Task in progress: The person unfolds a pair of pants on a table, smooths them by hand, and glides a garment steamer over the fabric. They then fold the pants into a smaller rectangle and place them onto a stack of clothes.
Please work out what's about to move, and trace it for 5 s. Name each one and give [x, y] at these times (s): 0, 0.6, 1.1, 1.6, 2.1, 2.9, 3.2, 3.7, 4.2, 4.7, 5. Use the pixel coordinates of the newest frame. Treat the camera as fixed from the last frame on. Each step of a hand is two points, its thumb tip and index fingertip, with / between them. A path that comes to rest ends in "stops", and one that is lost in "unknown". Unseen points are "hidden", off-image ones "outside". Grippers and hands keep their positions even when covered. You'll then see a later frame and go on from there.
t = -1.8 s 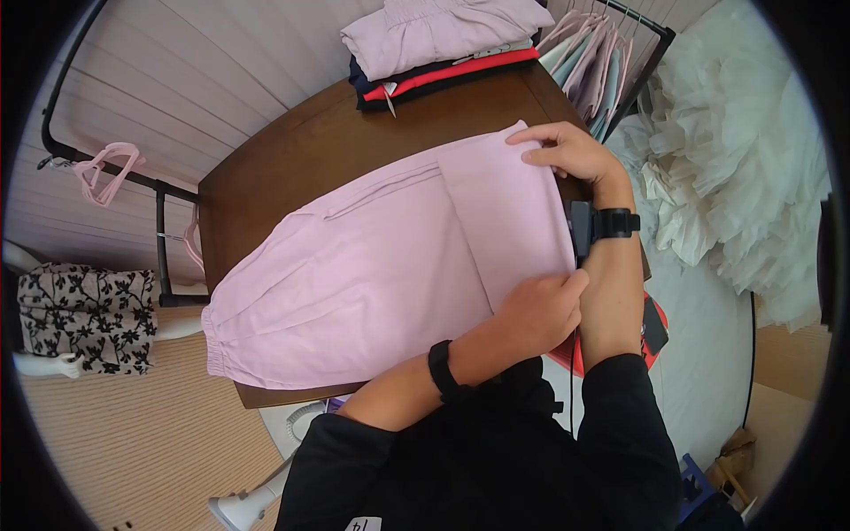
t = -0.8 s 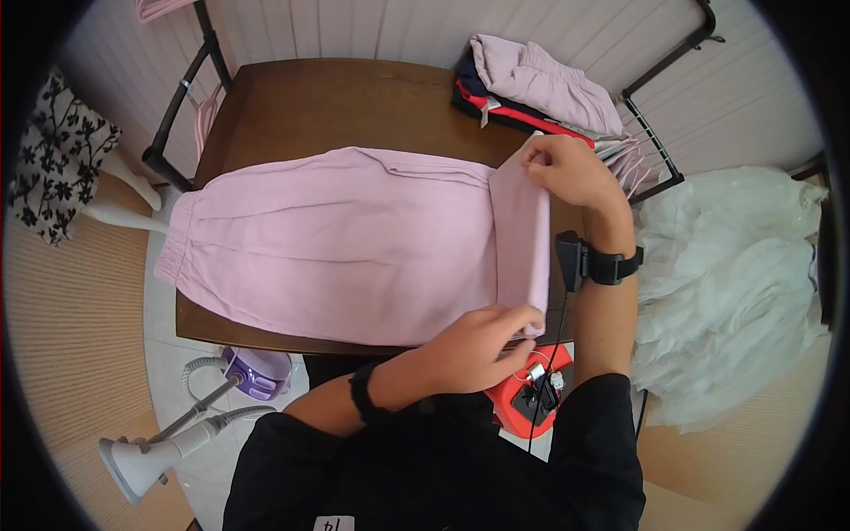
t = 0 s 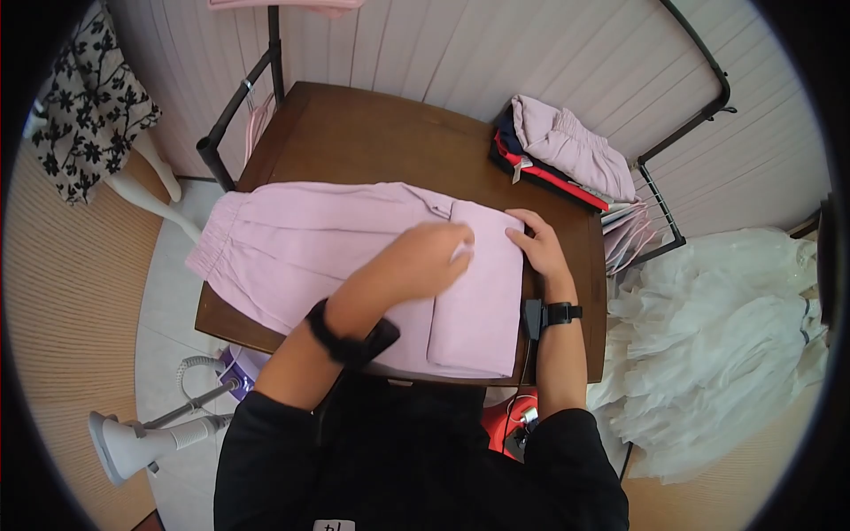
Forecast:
pink pants: [359, 259] [422, 276] [430, 272] [446, 268] [460, 274] [484, 276] [458, 268] [393, 271] [408, 268] [438, 269] [429, 280]
left hand: [468, 254]/[466, 242] [435, 257]/[440, 219] [397, 366]/[406, 330] [424, 357]/[436, 321] [533, 372]/[545, 356] [556, 370]/[560, 366] [537, 370]/[549, 364] [371, 363]/[371, 347] [451, 373]/[464, 358] [470, 385]/[485, 375] [474, 395]/[485, 386]
right hand: [508, 232]/[508, 214] [520, 227]/[523, 217] [512, 239]/[521, 216] [531, 247]/[538, 216] [539, 246]/[538, 224] [566, 251]/[561, 242] [566, 227]/[558, 216] [496, 221]/[497, 200] [495, 215]/[493, 201] [503, 206]/[498, 197] [508, 206]/[502, 199]

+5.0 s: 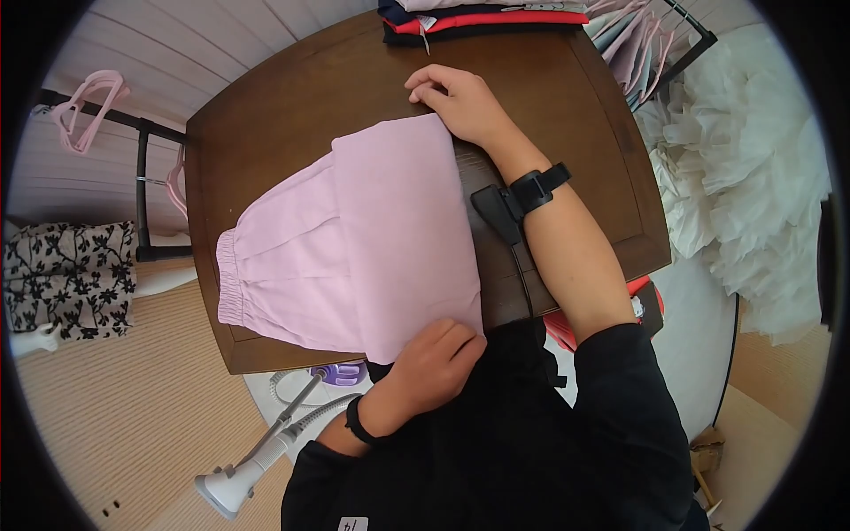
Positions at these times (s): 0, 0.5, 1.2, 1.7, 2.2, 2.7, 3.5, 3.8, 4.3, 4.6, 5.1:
pink pants: [361, 242] [362, 240] [364, 244] [345, 254] [338, 265] [326, 269] [413, 232] [404, 229] [412, 236] [400, 225] [388, 175]
left hand: [474, 355]/[483, 343] [479, 327]/[476, 332] [475, 356]/[479, 332] [450, 347]/[448, 300] [232, 334]/[218, 332] [214, 312]/[201, 296] [432, 339]/[421, 288] [444, 350]/[432, 294] [436, 264]/[466, 218] [423, 242]/[442, 185] [381, 134]/[353, 111]
right hand: [424, 89]/[414, 85] [445, 120]/[426, 113] [436, 110]/[422, 99] [416, 134]/[414, 102] [419, 120]/[421, 104] [438, 116]/[437, 98] [473, 214]/[440, 148] [450, 177]/[433, 121] [457, 153]/[444, 122] [475, 128]/[466, 111] [472, 122]/[470, 100]

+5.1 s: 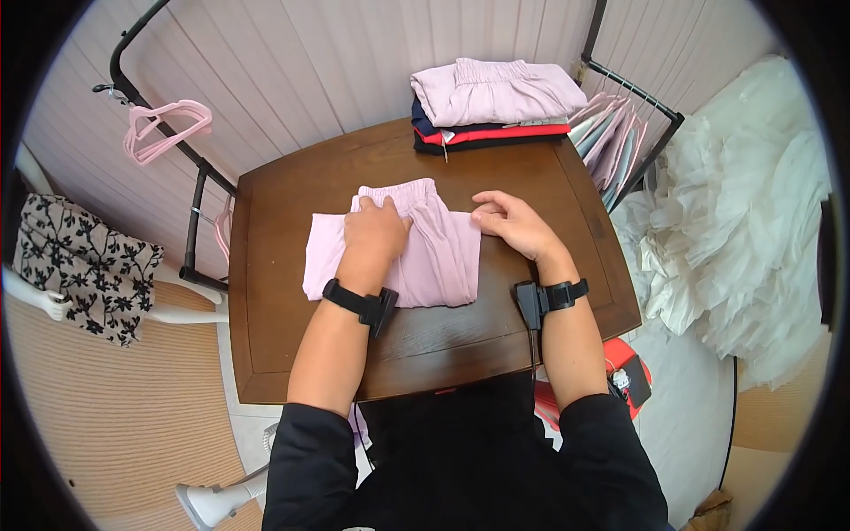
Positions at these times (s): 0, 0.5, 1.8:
pink pants: [409, 255] [395, 253] [425, 190]
left hand: [407, 222]/[387, 202] [347, 246]/[316, 221] [361, 206]/[326, 160]
right hand: [474, 218]/[474, 201] [448, 261]/[463, 201] [510, 186]/[493, 136]

